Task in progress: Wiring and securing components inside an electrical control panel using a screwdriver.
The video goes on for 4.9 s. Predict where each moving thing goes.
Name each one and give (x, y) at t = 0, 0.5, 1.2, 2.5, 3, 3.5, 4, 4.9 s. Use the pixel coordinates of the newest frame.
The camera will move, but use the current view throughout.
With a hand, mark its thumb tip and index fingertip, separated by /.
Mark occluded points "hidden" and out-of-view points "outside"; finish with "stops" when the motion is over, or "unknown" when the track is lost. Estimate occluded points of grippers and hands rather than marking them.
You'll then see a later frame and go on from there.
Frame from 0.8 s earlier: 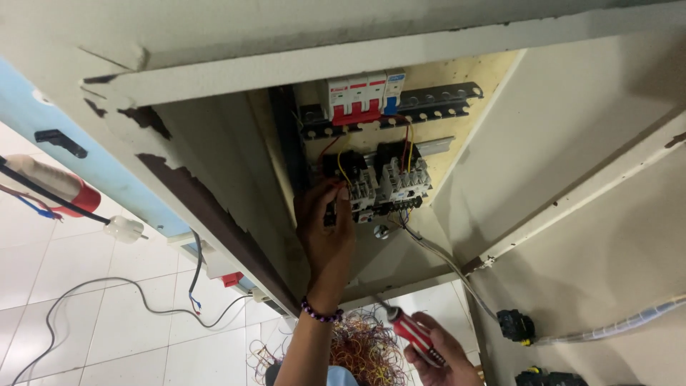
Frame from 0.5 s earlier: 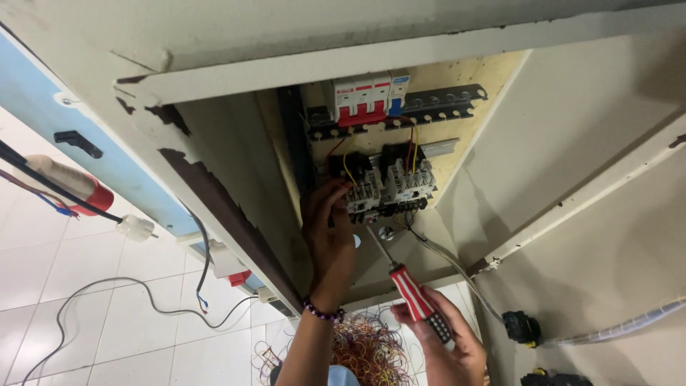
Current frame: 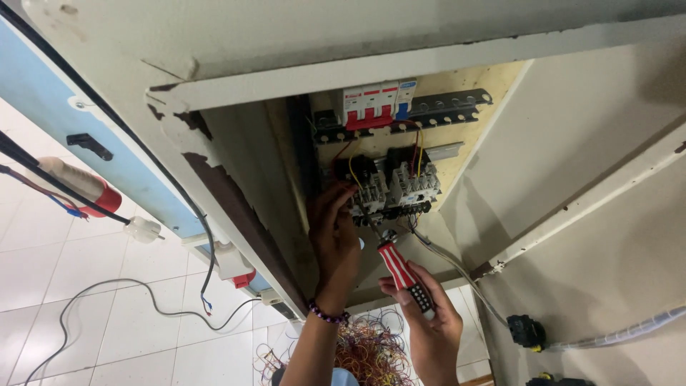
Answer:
red and white flag-patterned screwdriver: (393, 261) (379, 264) (377, 269) (371, 273) (376, 268) (367, 276) (372, 271) (380, 267)
left hand: (339, 213)/(355, 192) (345, 233)/(345, 203) (372, 261)/(390, 254) (362, 251)/(383, 247) (365, 249)/(389, 248) (360, 244)/(391, 242) (361, 245)/(387, 240) (344, 249)/(349, 239)
right hand: (400, 293)/(405, 264) (399, 286)/(385, 280) (391, 286)/(364, 299) (354, 291)/(366, 280) (378, 281)/(367, 277) (371, 278)/(356, 303) (369, 274)/(361, 289) (395, 271)/(374, 267)

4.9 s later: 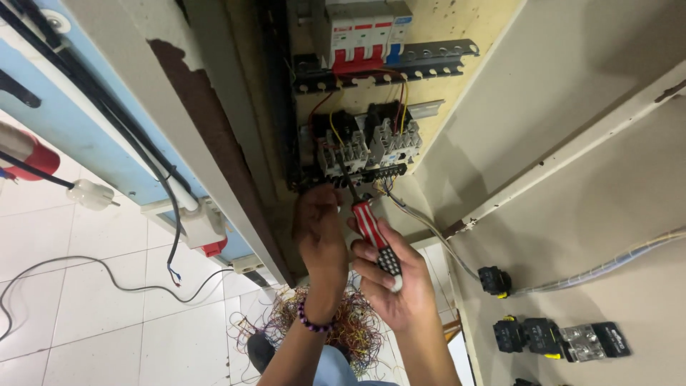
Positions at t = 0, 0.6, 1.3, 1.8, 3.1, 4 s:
red and white flag-patterned screwdriver: (368, 225) (398, 245) (397, 230) (393, 228) (398, 232) (409, 246)
left hand: (329, 209)/(333, 199) (319, 128)/(318, 114) (337, 119)/(340, 123) (351, 107)/(360, 98) (330, 126)/(335, 112) (330, 159)/(315, 132)
right hand: (383, 228)/(361, 226) (410, 248)/(378, 246) (405, 234)/(379, 233) (401, 231)/(376, 231) (403, 236)/(381, 237) (414, 252)/(388, 249)

